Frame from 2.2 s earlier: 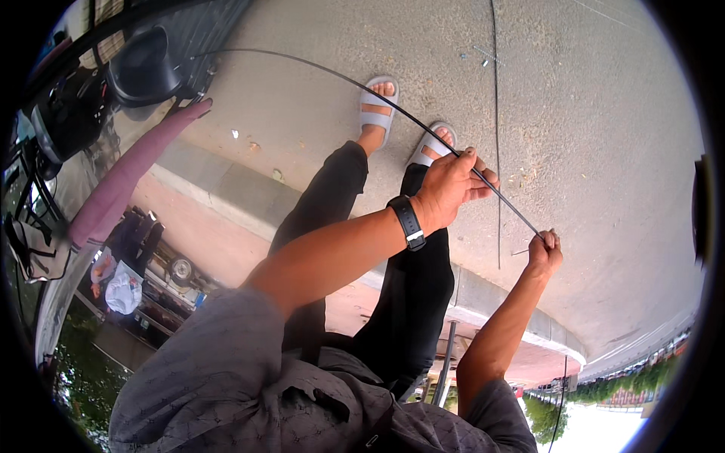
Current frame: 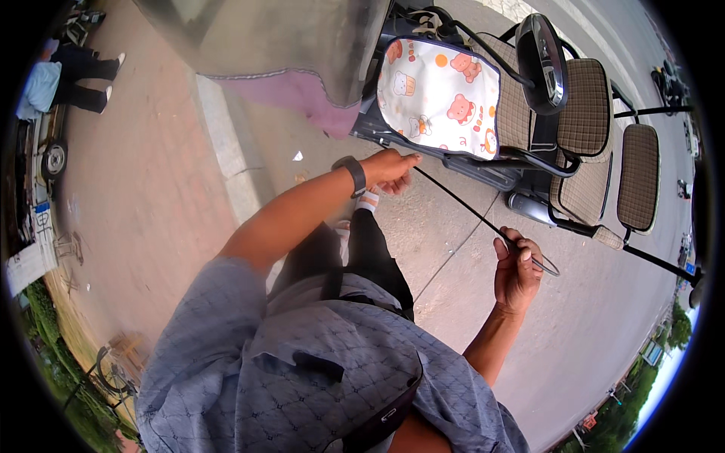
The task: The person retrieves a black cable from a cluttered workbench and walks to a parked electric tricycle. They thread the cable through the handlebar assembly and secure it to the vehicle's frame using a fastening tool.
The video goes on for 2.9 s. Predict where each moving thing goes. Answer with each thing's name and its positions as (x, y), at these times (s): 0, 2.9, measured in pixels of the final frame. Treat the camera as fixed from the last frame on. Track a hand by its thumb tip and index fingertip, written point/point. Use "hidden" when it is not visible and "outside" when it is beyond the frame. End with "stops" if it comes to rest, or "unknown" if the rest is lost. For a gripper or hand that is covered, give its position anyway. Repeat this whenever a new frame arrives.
left hand: (417, 159)/(406, 180) (364, 58)/(366, 58)
right hand: (532, 255)/(524, 243) (541, 196)/(543, 193)

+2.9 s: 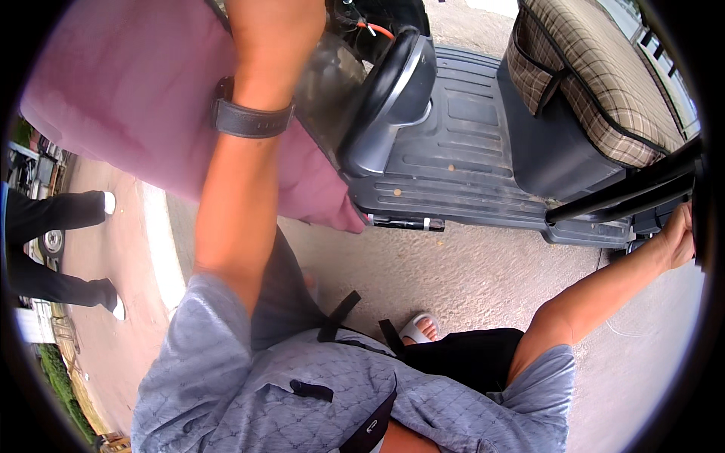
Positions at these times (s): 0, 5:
left hand: outside outside/(402, 0)

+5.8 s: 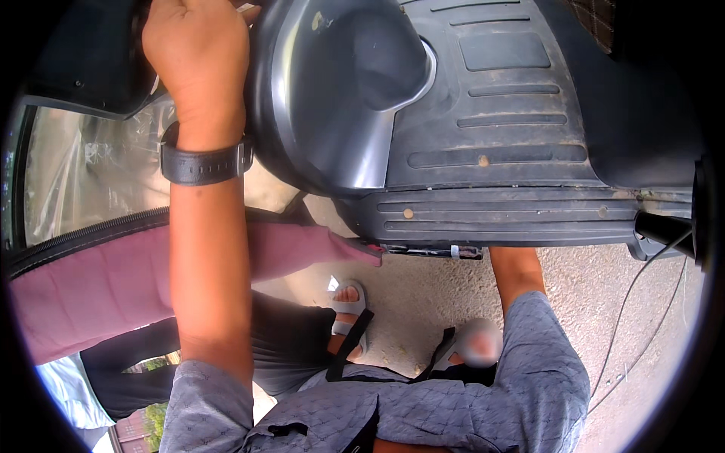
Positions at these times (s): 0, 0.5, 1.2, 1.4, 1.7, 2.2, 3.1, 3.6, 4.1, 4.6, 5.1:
long black cable with metal tip: (640, 272) (643, 266) (498, 121) (572, 47) hidden hidden hidden hidden hidden (340, 225) (360, 281)
grey cable with silver end: hidden hidden hidden hidden (602, 246) (590, 256) (578, 259) (583, 324) stops
right hand: (473, 160)/(480, 152) (492, 161)/(499, 152) (566, 196)/(572, 183) (604, 224)/(607, 223) (620, 288)/(621, 287) (609, 312)/(610, 309) (593, 305)/(602, 295) unknown

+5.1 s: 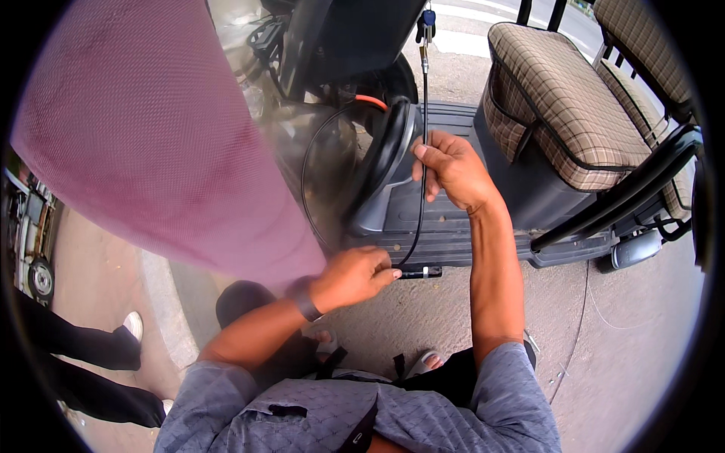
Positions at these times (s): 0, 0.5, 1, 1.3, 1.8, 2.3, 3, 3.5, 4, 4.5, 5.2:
long black cable with metal tip: (412, 249) (391, 262) (354, 143) (362, 153) (368, 146) (367, 163) (283, 115) (300, 103) (326, 108) (322, 114) (317, 122)
left hand: (397, 273)/(383, 268) (369, 144)/(359, 138) (350, 111)/(351, 103) (360, 86)/(358, 77) (366, 93)/(366, 84) (366, 98)/(372, 91) (369, 68)/(369, 61) (379, 62)/(368, 55) (388, 72)/(379, 63) (384, 78)/(378, 70) (380, 127)/(375, 117)
right hand: (418, 147)/(414, 156) (367, 183)/(364, 193) (367, 185)/(362, 180) (391, 208)/(379, 209) (377, 196)/(376, 193) (369, 205)/(376, 211) (345, 226)/(342, 223) (381, 175)/(381, 165) (380, 113)/(381, 108) (379, 97)/(375, 100) (382, 95)/(378, 95)

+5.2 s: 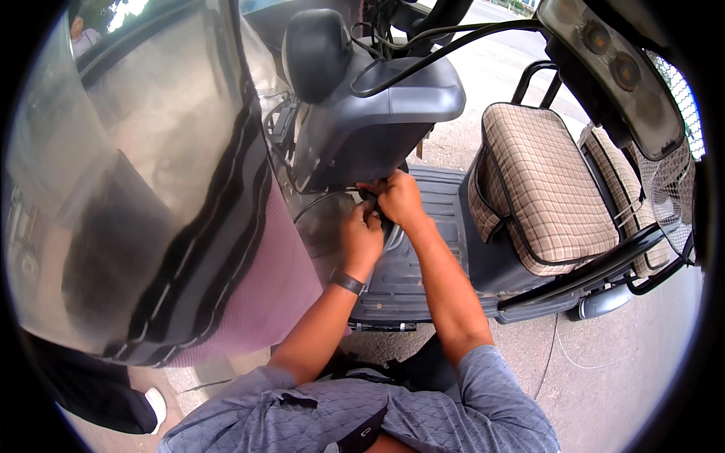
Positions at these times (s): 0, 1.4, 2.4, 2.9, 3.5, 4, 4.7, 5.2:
long black cable with metal tip: (317, 199) (312, 193) (279, 201) (266, 221) (269, 230) (273, 242) stops
left hand: (372, 210)/(369, 199) (360, 207)/(360, 205) (373, 40)/(369, 32) (381, 52)/(385, 35) (384, 35)/(365, 27) (391, 38)/(370, 33) (373, 50)/(371, 43) (363, 36)/(364, 30)
right hand: (376, 179)/(373, 177) (358, 185)/(355, 190) (355, 172)/(354, 172) (357, 182)/(359, 190) (365, 185)/(358, 190) (373, 188)/(369, 186) (373, 176)/(365, 175) (371, 180)/(365, 178)

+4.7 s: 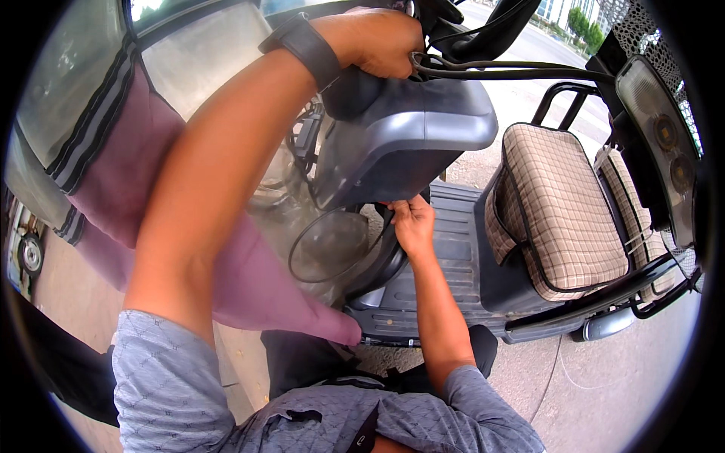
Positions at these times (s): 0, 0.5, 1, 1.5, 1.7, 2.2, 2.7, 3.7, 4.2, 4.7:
long black cable with metal tip: (291, 255) (292, 259) (282, 253) (289, 255) (291, 256) (291, 248) (290, 251) (284, 256) (289, 250) (303, 263)
left hand: (411, 72)/(408, 64) (401, 57)/(402, 51) (427, 75)/(410, 66) (458, 101)/(417, 88) (468, 105)/(427, 91) (468, 100)/(442, 92) (474, 100)/(441, 91) (462, 92)/(458, 83) (463, 77)/(428, 75) (446, 59)/(413, 50)

